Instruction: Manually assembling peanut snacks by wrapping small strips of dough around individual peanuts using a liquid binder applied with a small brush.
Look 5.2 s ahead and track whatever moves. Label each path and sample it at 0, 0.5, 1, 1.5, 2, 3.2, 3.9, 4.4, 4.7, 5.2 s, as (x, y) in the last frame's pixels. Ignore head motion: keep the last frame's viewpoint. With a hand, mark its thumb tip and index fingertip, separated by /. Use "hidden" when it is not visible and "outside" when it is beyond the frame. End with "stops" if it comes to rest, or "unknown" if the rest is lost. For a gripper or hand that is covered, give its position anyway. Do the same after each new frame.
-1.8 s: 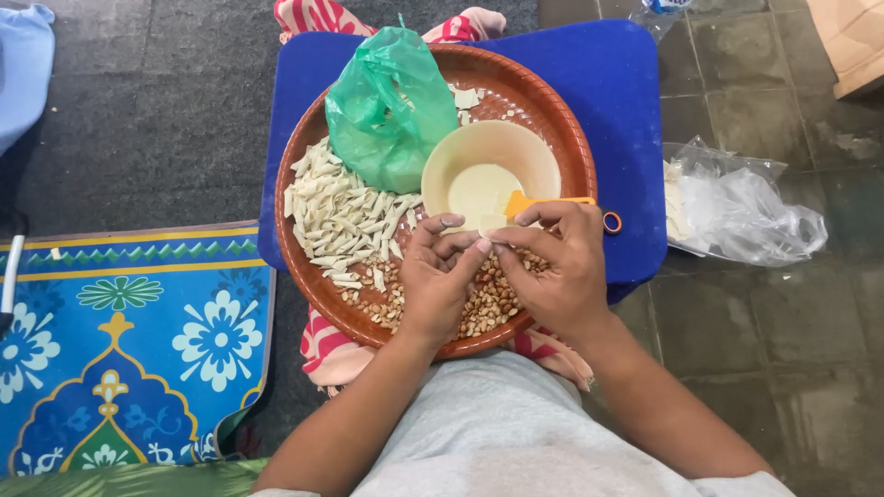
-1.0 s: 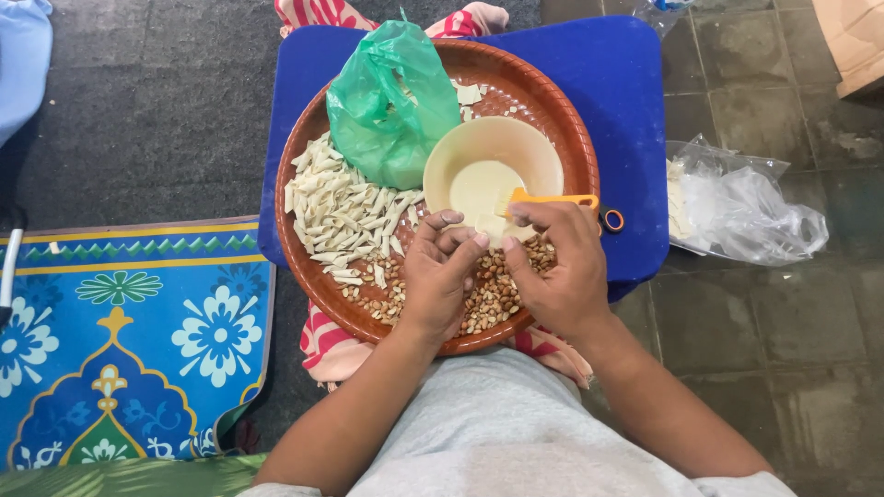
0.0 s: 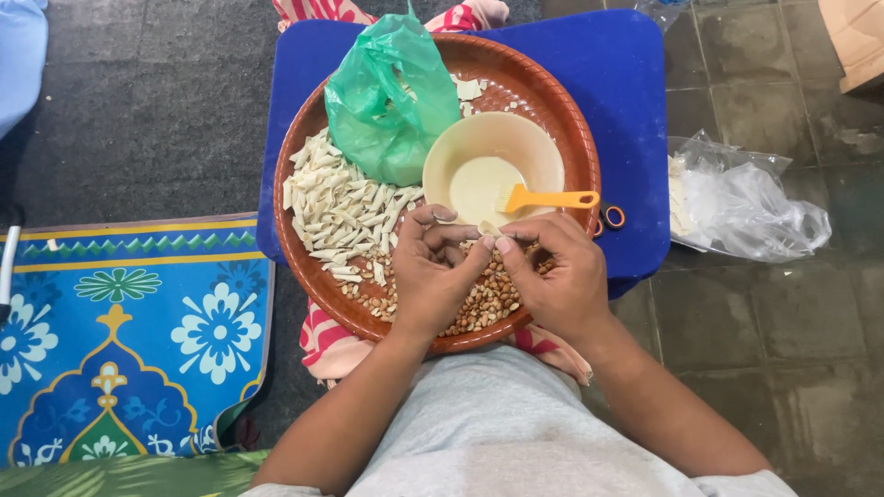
small pale dough strip: (488, 231) (490, 234) (484, 231) (486, 228) (476, 228) (485, 227) (481, 234) (485, 236) (482, 238) (306, 200)
left hand: (487, 242)/(450, 219) (494, 249)/(454, 225) (482, 239)/(447, 221) (487, 242)/(458, 216) (476, 239)/(437, 211) (473, 227)/(441, 208) (471, 235)/(433, 216) (477, 238)/(440, 211) (474, 240)/(441, 209) (311, 210)/(291, 187)
right hand: (500, 244)/(501, 233) (502, 240)/(506, 232) (495, 239)/(494, 229) (499, 243)/(487, 228) (500, 246)/(484, 228) (507, 223)/(500, 220) (493, 240)/(491, 228) (500, 243)/(494, 233) (495, 245)/(487, 232) (499, 251)/(493, 241)

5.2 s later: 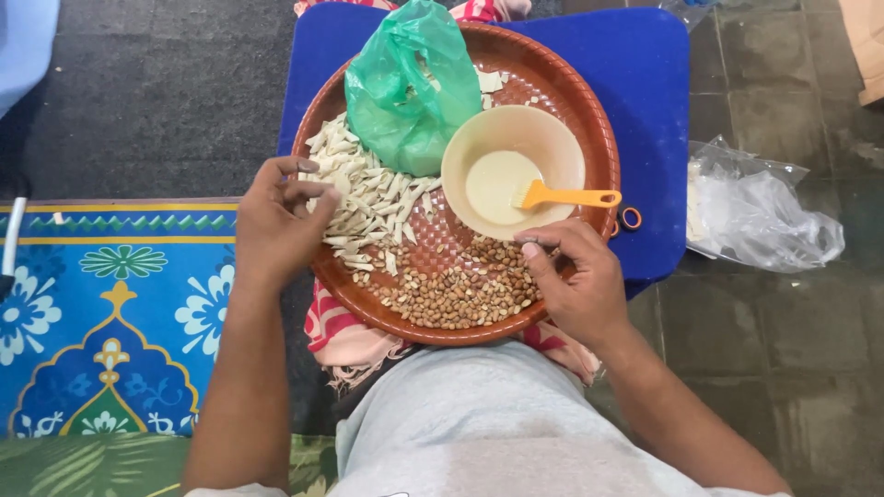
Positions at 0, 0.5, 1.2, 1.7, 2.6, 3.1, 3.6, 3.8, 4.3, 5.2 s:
small pale dough strip: (329, 188) (327, 167) hidden hidden hidden hidden hidden hidden hidden hidden
green plastic bag: (412, 88) (412, 88) (443, 91) (439, 100) (433, 101) (440, 103) stops
left hand: (333, 198)/(315, 174) (322, 186)/(322, 177) (418, 85)/(422, 85) (441, 105)/(447, 106) (441, 107)/(450, 101) (465, 100)/(456, 102) (480, 93)/(462, 91) (468, 88)/(464, 88) (464, 106)/(462, 102) (441, 110)/(442, 104)
right hand: (523, 251)/(517, 240) (511, 299)/(494, 280) (501, 315)/(497, 295) (505, 310)/(496, 291) (499, 314)/(490, 289) stops

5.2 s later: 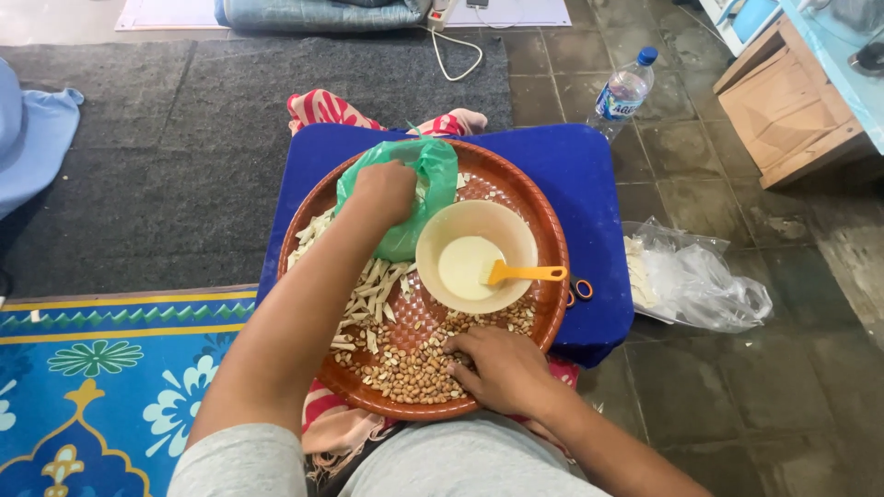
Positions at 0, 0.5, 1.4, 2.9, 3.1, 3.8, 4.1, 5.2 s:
small pale dough strip: hidden hidden hidden (329, 205) (374, 205) (301, 306) (318, 318) (333, 314)
green plastic bag: (402, 196) (389, 203) (394, 198) (381, 198) stops
left hand: (399, 198)/(400, 193) (373, 241)/(344, 220) (354, 195)/(362, 197) (328, 211)/(325, 206) (374, 209)/(370, 204) (309, 309)/(307, 307) (313, 326)/(322, 322) (322, 323)/(328, 320)
right hand: (456, 370)/(453, 350) (452, 369)/(448, 350) (450, 372)/(451, 355) (455, 369)/(453, 354) (446, 372)/(451, 359) (407, 345)/(401, 333) (400, 343)/(409, 339) (405, 360)/(402, 346)

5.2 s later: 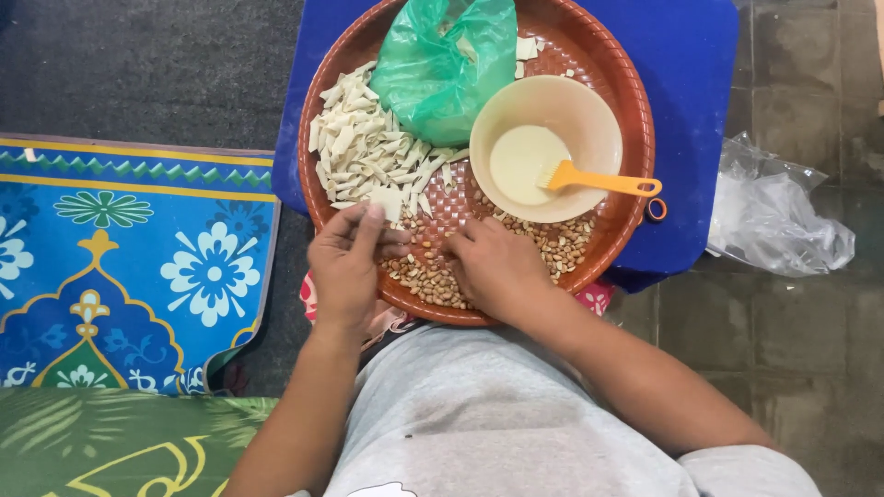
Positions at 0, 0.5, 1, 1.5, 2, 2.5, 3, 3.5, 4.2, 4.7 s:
small pale dough strip: (385, 203) (410, 207) (409, 212) (480, 226) (489, 232) (502, 254) (509, 260) (491, 152) (529, 147) (535, 148)
small orange brush: (597, 181) (597, 181) (597, 181) (597, 181) (597, 181) (597, 181) (597, 181) (588, 187) (602, 184) (617, 185)
left hand: (373, 212)/(380, 210) (395, 214)/(401, 210) (393, 222)/(393, 215) (468, 232)/(471, 229) (475, 241)/(475, 232) (498, 262)/(493, 241) (511, 270)/(505, 240) (487, 161)/(474, 122) (520, 151)/(511, 107) (523, 154)/(515, 103)
right hand: (458, 264)/(456, 248) (443, 253)/(448, 240) (435, 267)/(439, 251) (486, 240)/(488, 232) (499, 251)/(504, 225) (509, 264)/(516, 252) (524, 274)/(529, 265) (608, 199)/(630, 186) (641, 192)/(625, 177) (660, 202)/(642, 183)

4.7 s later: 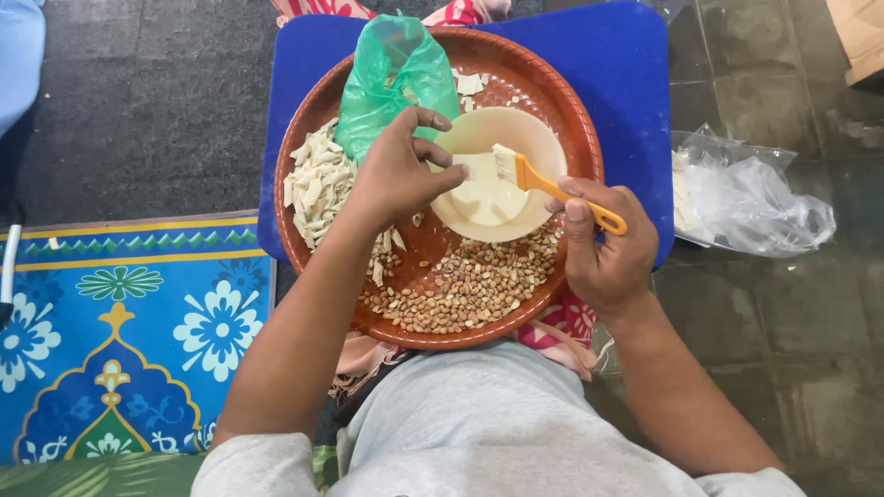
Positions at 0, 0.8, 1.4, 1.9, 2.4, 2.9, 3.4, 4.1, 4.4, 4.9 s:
small pale dough strip: (471, 168) (480, 175) (474, 186) (483, 190) (482, 190) (480, 192) (472, 184) (476, 177) (474, 191) (480, 201)
small orange brush: (555, 189) (543, 191) (567, 192) (562, 198) (544, 208) (546, 197) (550, 185) (545, 179) (543, 164) (543, 164)
left hand: (460, 175)/(446, 132) (471, 185)/(465, 133) (457, 187)/(458, 144) (474, 191)/(476, 149) (471, 201)/(477, 150) (469, 194)/(473, 149) (459, 185)/(461, 143) (469, 186)/(453, 152) (469, 200)/(442, 185) (481, 206)/(450, 191)
right hand: (572, 200)/(556, 185) (567, 207)/(551, 188) (590, 195)/(569, 185) (574, 197)/(556, 192) (549, 208)/(540, 198) (556, 199)/(542, 191) (564, 181)/(549, 176) (568, 160)/(591, 135) (500, 220)/(502, 205) (483, 220)/(488, 199)

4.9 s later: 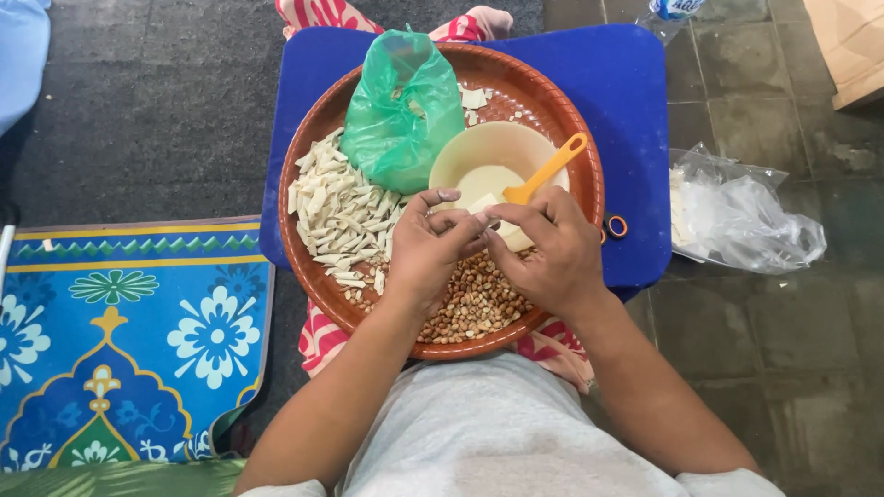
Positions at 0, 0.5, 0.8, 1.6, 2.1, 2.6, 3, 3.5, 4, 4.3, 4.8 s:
small pale dough strip: (483, 208) (491, 217) (503, 224) (493, 230) (491, 225) (494, 229) (503, 241) (503, 239) (492, 238) (487, 201) (504, 171)
left hand: (483, 214)/(454, 199) (484, 231)/(455, 204) (497, 238)/(465, 200) (487, 236)/(459, 203) (484, 233)/(451, 200) (491, 237)/(448, 198) (500, 251)/(452, 194) (497, 243)/(446, 187) (476, 236)/(446, 185) (482, 209)/(449, 151) (497, 180)/(477, 137)
right hand: (485, 227)/(491, 207) (500, 220)/(502, 216) (508, 228)/(515, 200) (501, 236)/(508, 226) (499, 236)/(499, 229) (505, 238)/(503, 229) (518, 249)/(504, 239) (522, 257)/(501, 231) (509, 252)/(499, 237) (530, 227)/(520, 215) (625, 230)/(623, 218)

